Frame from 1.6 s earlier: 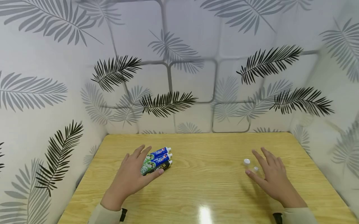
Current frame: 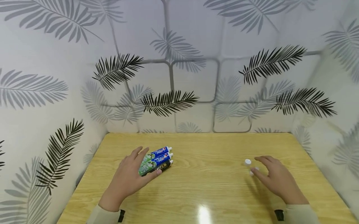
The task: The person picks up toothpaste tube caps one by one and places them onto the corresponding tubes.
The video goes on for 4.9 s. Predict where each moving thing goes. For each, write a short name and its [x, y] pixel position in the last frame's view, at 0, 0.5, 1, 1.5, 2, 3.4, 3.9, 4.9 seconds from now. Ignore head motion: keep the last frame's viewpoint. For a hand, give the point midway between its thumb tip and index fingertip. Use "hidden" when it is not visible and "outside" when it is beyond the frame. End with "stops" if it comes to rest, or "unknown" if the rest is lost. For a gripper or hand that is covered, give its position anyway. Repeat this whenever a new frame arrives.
left hand: [157, 154] [159, 156] [160, 159] [161, 162] [162, 163] [161, 167] [159, 168] [163, 169]
right hand: [247, 159] [246, 160] [245, 159] [243, 159] [243, 158] [241, 158] [241, 160] [239, 159]

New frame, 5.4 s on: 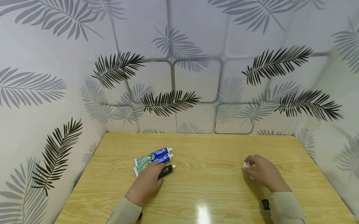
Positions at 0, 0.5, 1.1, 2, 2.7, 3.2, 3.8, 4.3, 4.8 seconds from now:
black toothpaste tube: [162, 174] [163, 173] [165, 174] [174, 171] [185, 169] [190, 169] [189, 168] [188, 171] [188, 173]
large white toothpaste cap: [246, 165] [243, 164] [237, 164] [221, 161] [208, 160] [206, 160] [205, 160] [203, 164] [204, 166]
left hand: [168, 167] [170, 166] [170, 169] [181, 165] [190, 162] [197, 162] [196, 161] [195, 164] [196, 166]
right hand: [240, 162] [237, 161] [232, 160] [217, 157] [206, 156] [203, 156] [203, 155] [203, 160] [203, 162]

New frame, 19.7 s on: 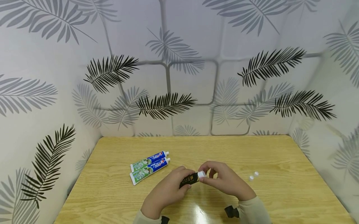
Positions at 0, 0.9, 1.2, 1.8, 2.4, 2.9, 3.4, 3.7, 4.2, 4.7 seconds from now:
black toothpaste tube: [185, 182] [184, 185] [184, 186] [185, 187] [185, 198] stops
large white toothpaste cap: [201, 175] [200, 179] [200, 182] [203, 185] [206, 199] stops
left hand: [193, 175] [192, 179] [192, 180] [193, 182] [192, 177] [193, 173] [182, 170] [173, 170] [168, 169] [167, 164]
right hand: [198, 171] [198, 175] [199, 173] [200, 172] [199, 171] [201, 170] [213, 167] [221, 163] [234, 163] [238, 167]

